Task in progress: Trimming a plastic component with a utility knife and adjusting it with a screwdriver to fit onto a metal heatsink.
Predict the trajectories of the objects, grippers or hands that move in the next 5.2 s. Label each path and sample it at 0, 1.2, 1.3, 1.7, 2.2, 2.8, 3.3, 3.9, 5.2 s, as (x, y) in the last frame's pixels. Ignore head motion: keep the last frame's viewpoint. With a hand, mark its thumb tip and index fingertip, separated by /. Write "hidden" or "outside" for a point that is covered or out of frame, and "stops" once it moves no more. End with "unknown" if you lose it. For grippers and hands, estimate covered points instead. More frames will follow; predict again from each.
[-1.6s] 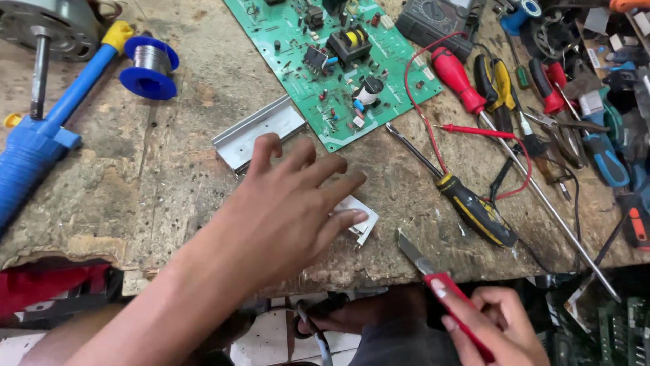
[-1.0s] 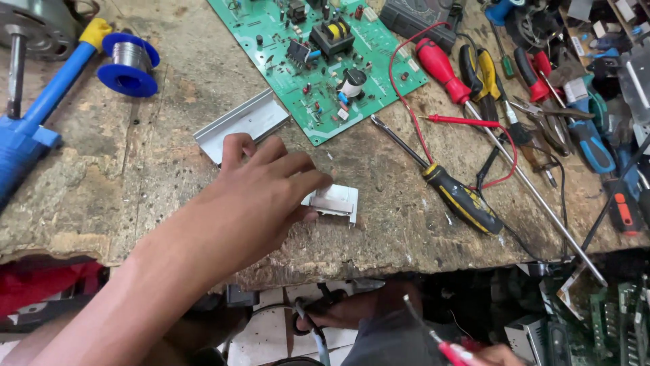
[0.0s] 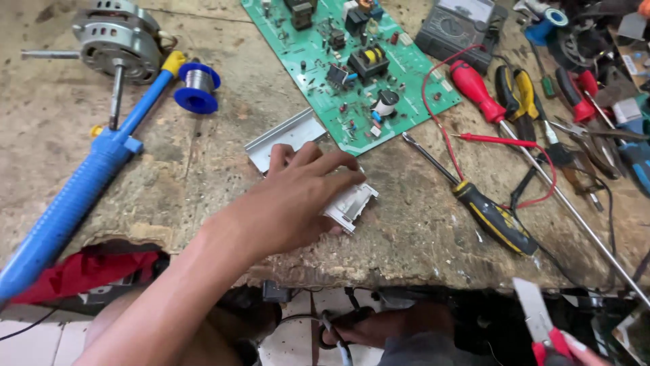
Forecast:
small white plastic component: (350, 203) (350, 203) (351, 203) (348, 204) (346, 202) (349, 204) (349, 203) (364, 214) (358, 211)
red utility knife: (549, 344) (406, 254) (395, 257) (393, 256) (406, 253) (394, 265) (411, 279) (407, 274) (407, 266)
left hand: (334, 230)/(366, 178) (315, 210)/(368, 180) (316, 216)/(368, 180) (318, 204)/(369, 182) (314, 204)/(366, 186) (315, 214)/(368, 182) (310, 198)/(367, 181) (340, 237)/(384, 190) (343, 240)/(378, 184)
right hand: (562, 342)/(552, 303) (412, 274)/(409, 236) (413, 267)/(411, 230) (406, 273)/(403, 235) (405, 278)/(402, 238) (414, 270)/(410, 235) (423, 291)/(419, 252) (412, 297)/(410, 265) (407, 289)/(409, 261)

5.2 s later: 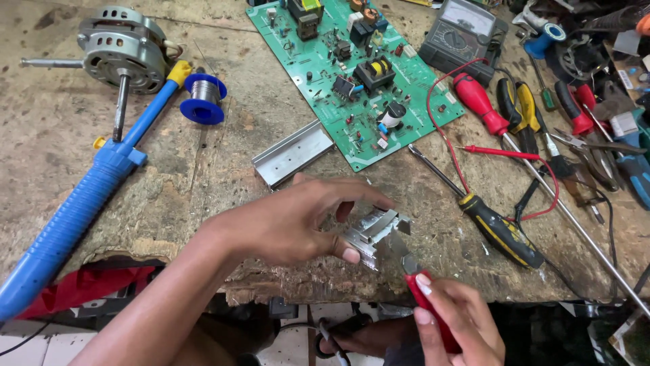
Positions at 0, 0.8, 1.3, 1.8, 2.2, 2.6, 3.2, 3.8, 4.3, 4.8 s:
small white plastic component: (374, 233) (344, 211) (344, 217) (351, 218) (350, 215) (349, 213) (346, 212) (346, 214) (361, 235) (359, 236)
red utility knife: (419, 286) (555, 213) (452, 116) (448, 125) (449, 109) (449, 121) (470, 113) (447, 233) (449, 282) (426, 272)
left hand: (360, 264)/(393, 205) (322, 237)/(362, 184) (326, 239)/(360, 186) (331, 230)/(365, 183) (330, 229)/(363, 182) (336, 225)/(364, 184) (336, 236)/(364, 182) (347, 254)/(349, 193) (347, 257)/(374, 213) (340, 255)/(374, 210)
right hand: (420, 309)/(422, 282) (574, 221)/(571, 184) (458, 111)/(443, 101) (456, 120)/(442, 114) (452, 126)/(448, 95) (459, 144)/(449, 122) (481, 114)/(466, 100) (457, 240)/(437, 207) (445, 299)/(437, 258) (418, 292)/(410, 254)

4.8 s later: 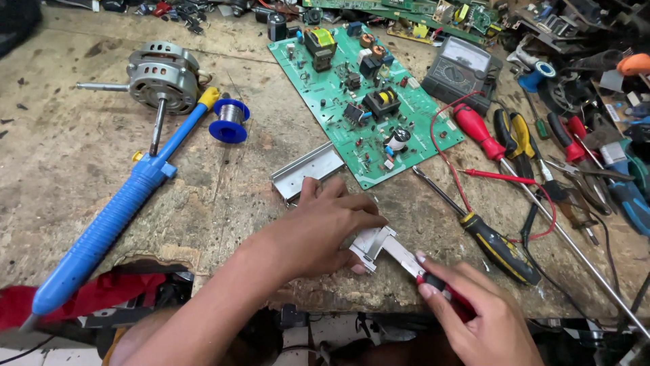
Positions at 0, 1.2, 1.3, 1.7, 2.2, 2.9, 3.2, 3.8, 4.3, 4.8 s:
red utility knife: (433, 281) (421, 280) (425, 279) (424, 274) (425, 286) (431, 283) (431, 291) (426, 295) (444, 273) (443, 286)
left hand: (353, 262)/(385, 222) (358, 274)/(384, 224) (358, 273)/(383, 224) (359, 275)/(385, 224) (357, 274)/(385, 227) (358, 269)/(388, 226) (360, 266)/(389, 222) (362, 268)/(398, 219) (359, 268)/(396, 205) (360, 266)/(393, 202)
right hand: (425, 299)/(417, 264) (418, 295)/(410, 261) (419, 292)/(413, 259) (418, 292)/(412, 256) (421, 300)/(415, 264) (425, 302)/(418, 265) (429, 300)/(422, 262) (425, 307)/(421, 267) (437, 289)/(433, 255) (437, 298)/(435, 265)

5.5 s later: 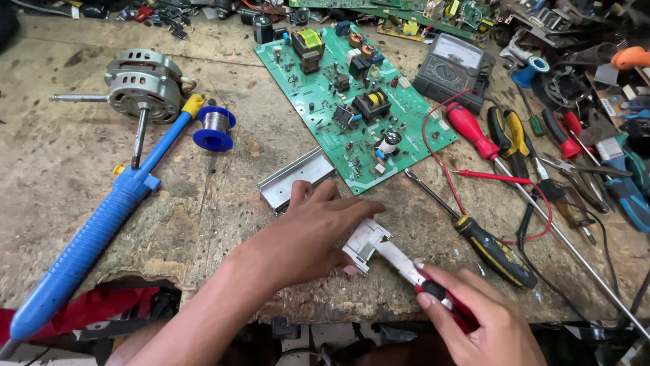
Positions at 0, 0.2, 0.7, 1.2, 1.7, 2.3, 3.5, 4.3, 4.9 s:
small white plastic component: (365, 243) (365, 241) (363, 241) (363, 241) (365, 242) (352, 230) (354, 241) (352, 229) (353, 219)
red utility knife: (432, 289) (435, 286) (423, 294) (424, 287) (422, 278) (469, 293) (429, 292) (444, 288) (535, 209)
left hand: (350, 271)/(382, 207) (351, 273)/(382, 208) (352, 271)/(382, 206) (351, 272)/(383, 208) (353, 270)/(384, 210) (364, 273)/(357, 175) (333, 249)/(351, 229) (340, 249)/(343, 214) (345, 256)/(350, 187)
right hand: (422, 303)/(418, 266) (428, 302)/(424, 265) (420, 300)/(415, 262) (418, 303)/(412, 268) (412, 293)/(407, 259) (460, 314)/(469, 262) (425, 310)/(412, 271) (443, 301)/(424, 261) (531, 233)/(535, 191)

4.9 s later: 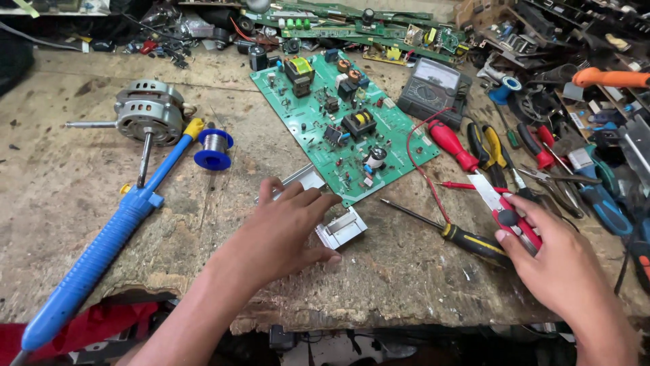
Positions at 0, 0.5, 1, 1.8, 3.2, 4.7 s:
small white plastic component: (341, 229) (338, 230) (338, 237) (337, 240) (335, 240) (345, 266)
red utility knife: (507, 216) (421, 273) (395, 276) (388, 275) (417, 267) (414, 269)
left hand: (335, 264)/(338, 200) (333, 266)/(347, 191) (328, 263)/(357, 197) (328, 265)/(354, 199) (332, 272)/(352, 188) (324, 262)/(373, 193)
right hand: (504, 237)/(506, 199) (425, 293)/(417, 248) (396, 288)/(386, 251) (387, 286)/(377, 251) (406, 284)/(396, 243) (418, 287)/(399, 254)

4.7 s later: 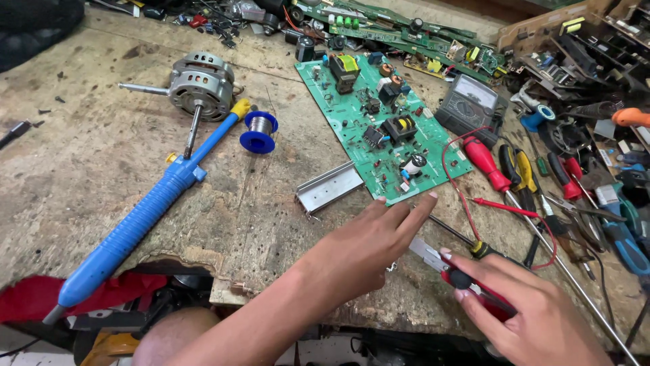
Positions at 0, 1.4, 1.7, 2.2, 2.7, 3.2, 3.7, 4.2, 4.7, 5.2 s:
small white plastic component: (392, 265) (397, 263) (397, 263) (396, 265) (397, 264) (397, 262) (400, 260) (400, 258) (404, 237) (410, 237)
red utility knife: (459, 278) (466, 283) (464, 283) (461, 295) (462, 295) (462, 284) (470, 279) (460, 290) (470, 337) outside
left hand: (366, 259)/(432, 197) (370, 259)/(431, 201) (370, 258)/(430, 201) (370, 256)/(431, 201) (371, 257)/(431, 203) (371, 259)/(429, 203) (373, 258)/(431, 204) (376, 266)/(431, 201) (386, 262)/(419, 200) (404, 265)/(424, 203)
right hand: (462, 296)/(445, 261) (469, 302)/(457, 265) (468, 300)/(455, 264) (466, 313)/(448, 273) (466, 311)/(451, 273) (464, 307)/(450, 267) (469, 301)/(458, 260) (461, 309)/(448, 271) (465, 354)/(464, 316) outside/(496, 354)

